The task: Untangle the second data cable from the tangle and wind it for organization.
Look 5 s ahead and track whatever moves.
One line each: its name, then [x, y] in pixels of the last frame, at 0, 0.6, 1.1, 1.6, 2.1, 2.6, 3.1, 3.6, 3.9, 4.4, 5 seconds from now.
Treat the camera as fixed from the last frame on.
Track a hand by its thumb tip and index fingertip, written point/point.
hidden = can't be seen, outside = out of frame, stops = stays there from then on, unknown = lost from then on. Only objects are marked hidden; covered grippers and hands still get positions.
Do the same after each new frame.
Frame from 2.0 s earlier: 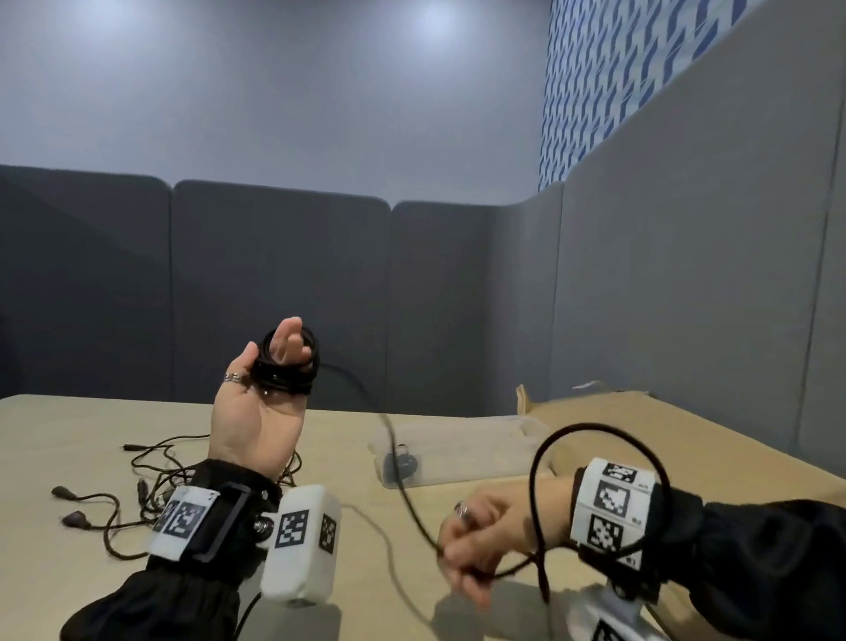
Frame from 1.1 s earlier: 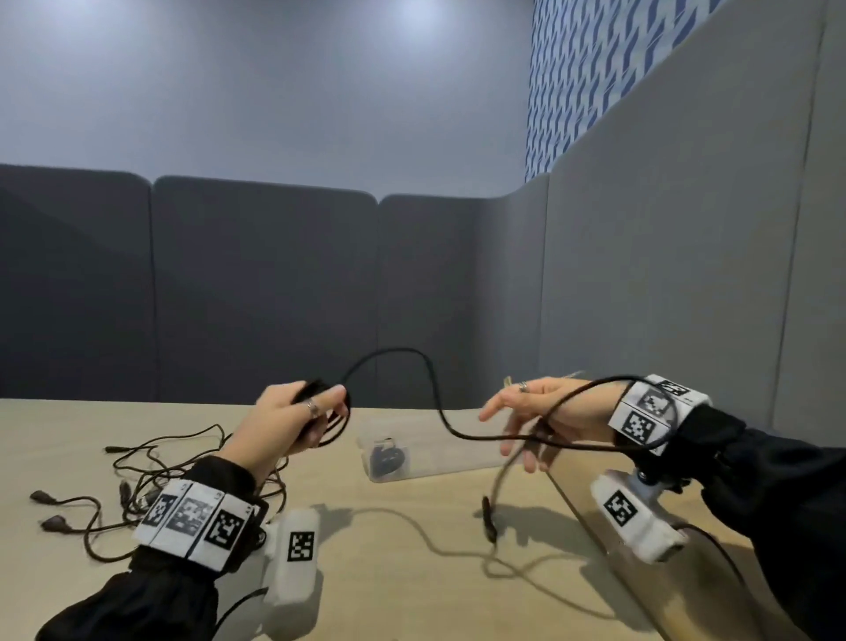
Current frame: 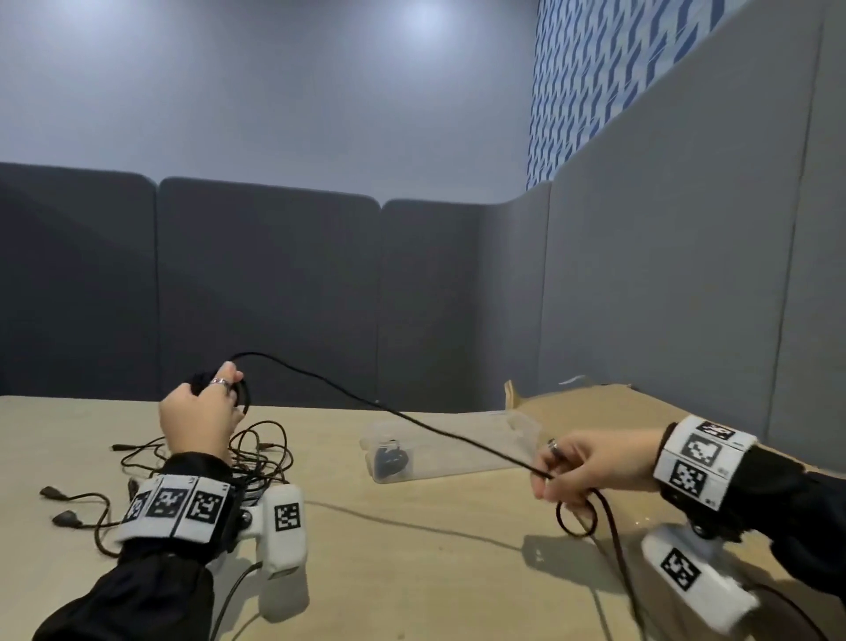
thick black data cable: [297, 369] [315, 362] [345, 342] [348, 326] [339, 363] [336, 380] [319, 360] [371, 348] [397, 416] [376, 343] [401, 375]
left hand: [229, 361]/[240, 372] [221, 371]/[229, 384] [245, 380]/[257, 395] [254, 373]/[260, 393] [272, 372]/[281, 388] [325, 348]/[338, 374] [332, 325]/[344, 312] [380, 306]/[411, 303] [429, 420]/[396, 435] [368, 313]/[389, 301] [407, 330]/[407, 331]
right hand: [538, 499]/[535, 494] [572, 331]/[614, 387] [589, 267]/[584, 265] [523, 286]/[550, 299] [543, 333]/[546, 335] [407, 373]/[411, 399] [390, 474]/[386, 482] [410, 474]/[409, 485] [463, 394]/[462, 412] [415, 532]/[410, 536] [467, 453]/[469, 460]

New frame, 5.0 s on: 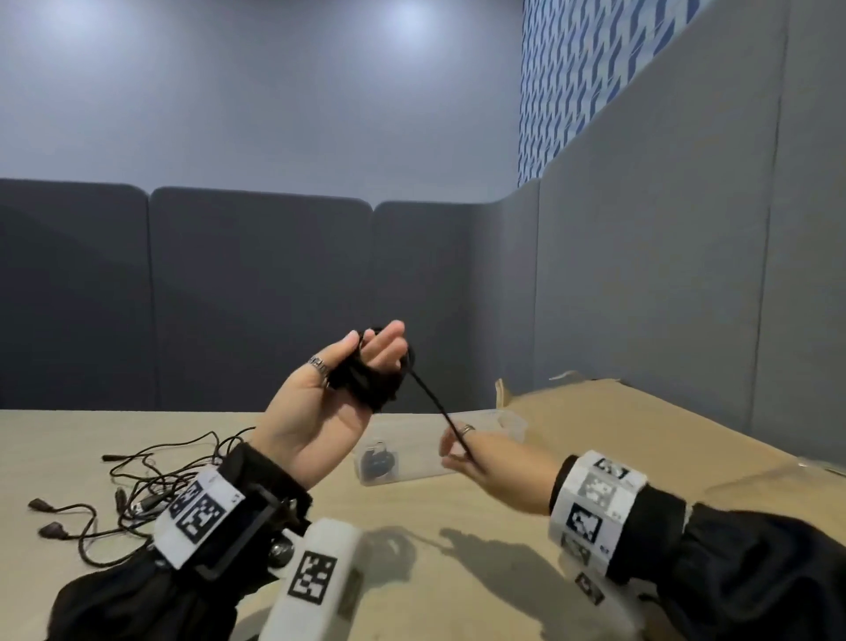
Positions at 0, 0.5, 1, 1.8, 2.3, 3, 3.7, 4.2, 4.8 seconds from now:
thick black data cable: [371, 378] [393, 441] [384, 457] [401, 420] [372, 428] [409, 439] [386, 444] [388, 443] [389, 436]
left hand: [368, 334]/[372, 335] [416, 386]/[407, 460] [386, 398]/[370, 472] [387, 384]/[409, 393] [358, 379]/[385, 386] [386, 382]/[405, 396] [363, 386]/[387, 399] [360, 383]/[380, 400] [374, 385]/[373, 403]
right hand: [443, 453]/[447, 460] [398, 444]/[408, 385] [371, 465]/[373, 422] [409, 405]/[411, 409] [394, 416]/[411, 415] [425, 398]/[419, 408] [409, 410]/[402, 413] [359, 483]/[380, 420] [388, 424]/[398, 420]

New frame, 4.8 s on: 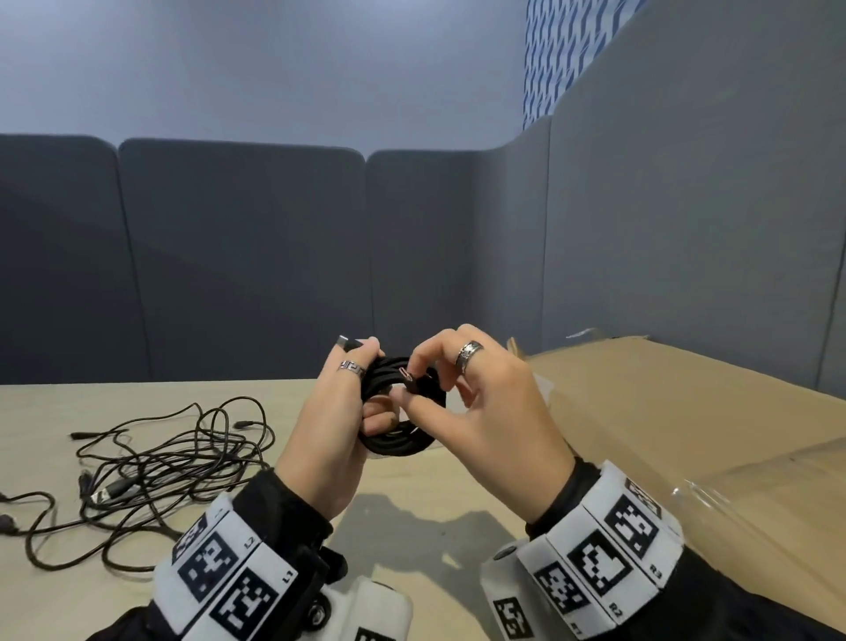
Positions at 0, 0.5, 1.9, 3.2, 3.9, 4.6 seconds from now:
thick black data cable: [399, 406] [374, 385] [386, 380] [424, 402] [416, 410] [452, 402]
left hand: [377, 343]/[377, 365] [337, 311]/[336, 353] [402, 369]/[383, 319] [436, 371]/[427, 321] [414, 372]/[418, 334] [437, 400]/[440, 350]
right hand: [397, 391]/[411, 385] [418, 352]/[428, 352] [407, 390]/[419, 419] [448, 351]/[423, 359] [400, 374]/[436, 365] [446, 363]/[465, 343]

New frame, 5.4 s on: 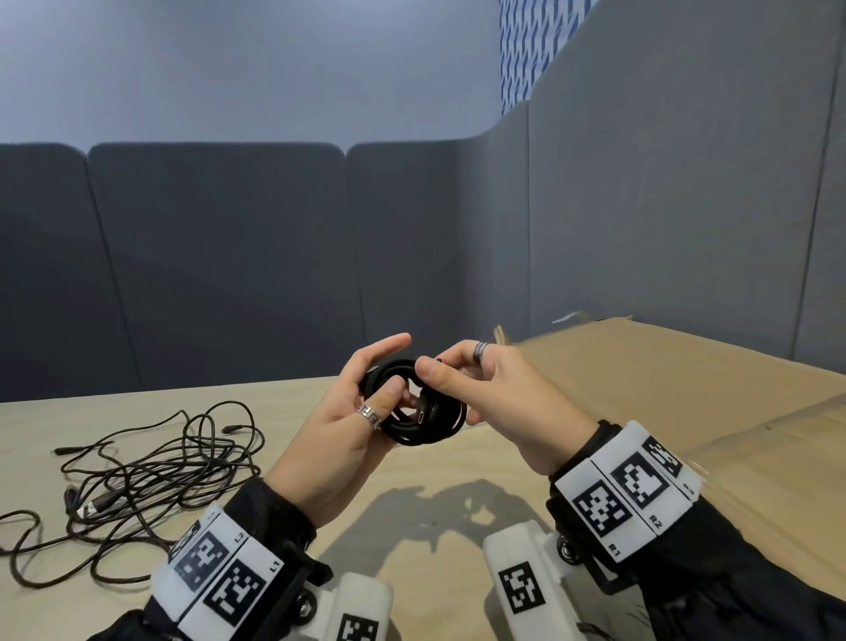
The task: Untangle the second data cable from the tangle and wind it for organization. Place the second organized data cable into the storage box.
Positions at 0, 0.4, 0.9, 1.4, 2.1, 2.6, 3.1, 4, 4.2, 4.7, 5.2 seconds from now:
thick black data cable: [420, 403] [381, 398] [382, 414] [368, 453] [382, 443] [393, 361] [404, 371] [400, 421] [406, 426] [411, 433] [411, 437]
left hand: [410, 379]/[419, 345] [447, 444]/[416, 371] [424, 455]/[433, 431] [380, 380]/[453, 404] [404, 345]/[414, 390] [360, 291]/[408, 345] [352, 428]/[375, 429] [387, 426]/[375, 403] [389, 430]/[387, 413] [393, 432]/[393, 413] [383, 442]/[397, 414]
right hand: [414, 359]/[426, 377] [381, 393]/[406, 395] [379, 399]/[400, 394] [380, 421]/[381, 410] [385, 397]/[375, 396] [395, 333]/[400, 348] [397, 353]/[415, 354] [404, 406]/[405, 394] [405, 406]/[403, 401] [399, 426]/[409, 421] [421, 421]/[412, 422]

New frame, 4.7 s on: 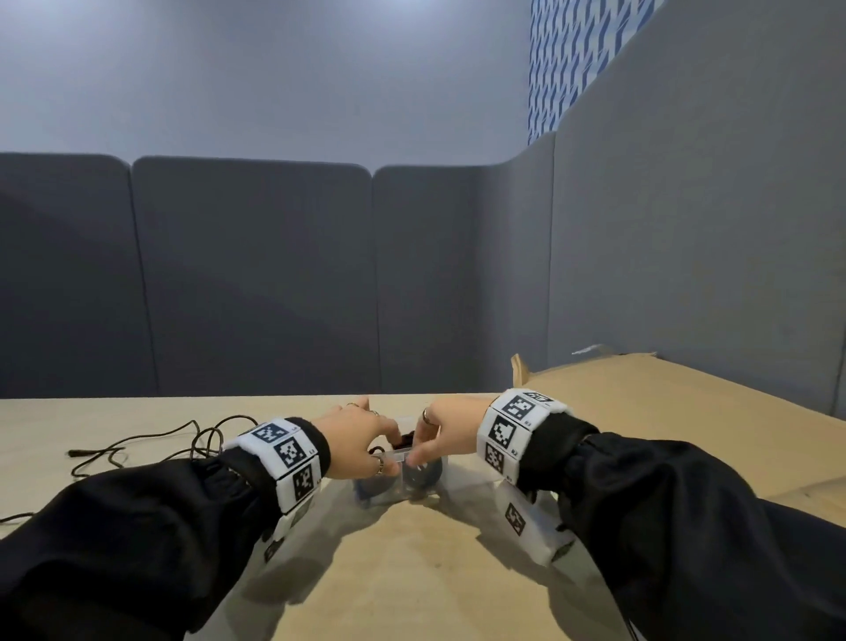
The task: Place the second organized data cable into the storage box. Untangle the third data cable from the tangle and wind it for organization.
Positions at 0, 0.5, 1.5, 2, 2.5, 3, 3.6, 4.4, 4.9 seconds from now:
thin black data cable: [198, 443] [198, 443] [204, 466] [312, 290] [404, 388] [406, 373] [461, 355] [444, 366] [446, 266]
left hand: [401, 462]/[403, 440] [391, 471]/[407, 442] [225, 353]/[222, 367] [271, 391]/[231, 431] [337, 316]/[291, 367] [294, 248]/[351, 234] [426, 362]/[428, 450] [384, 396]/[333, 412] [277, 279]/[255, 316]
right hand: [408, 456]/[419, 450] [430, 451]/[421, 452] [234, 427]/[243, 392] [517, 124]/[499, 154] [449, 315]/[488, 233] [412, 424]/[451, 460] [488, 319]/[514, 338] [507, 371]/[502, 373] [640, 237]/[629, 248]

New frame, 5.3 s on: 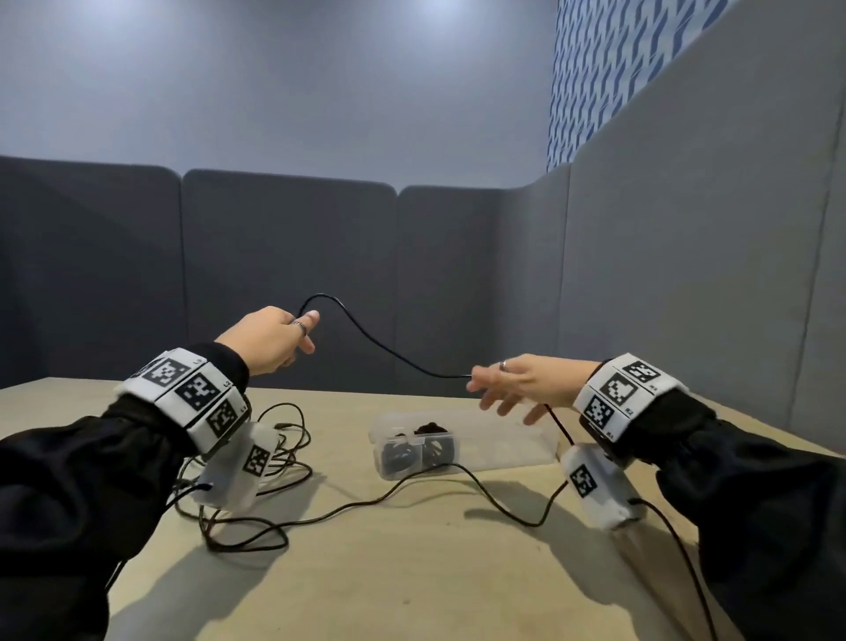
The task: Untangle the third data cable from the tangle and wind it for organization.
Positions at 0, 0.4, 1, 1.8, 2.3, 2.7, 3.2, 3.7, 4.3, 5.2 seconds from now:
thin black data cable: [430, 373] [311, 474] [391, 387] [408, 339] [424, 379] [399, 383] [392, 384] [424, 404] [376, 377] [385, 379]
left hand: [316, 310]/[310, 351] [262, 349]/[246, 384] [263, 345]/[249, 384] [404, 304]/[443, 342] [402, 364]/[405, 390] [393, 348]/[415, 365] [382, 354]/[402, 341] [435, 383]/[442, 402] [353, 337]/[351, 310] [312, 340]/[299, 361]
right hand: [467, 371]/[468, 397] [361, 485]/[348, 466] [455, 301]/[450, 306] [462, 327]/[463, 347] [458, 361]/[451, 371] [435, 392]/[430, 419] [431, 480]/[412, 482] [420, 379]/[437, 398] [426, 436]/[419, 420] [586, 391]/[581, 365]

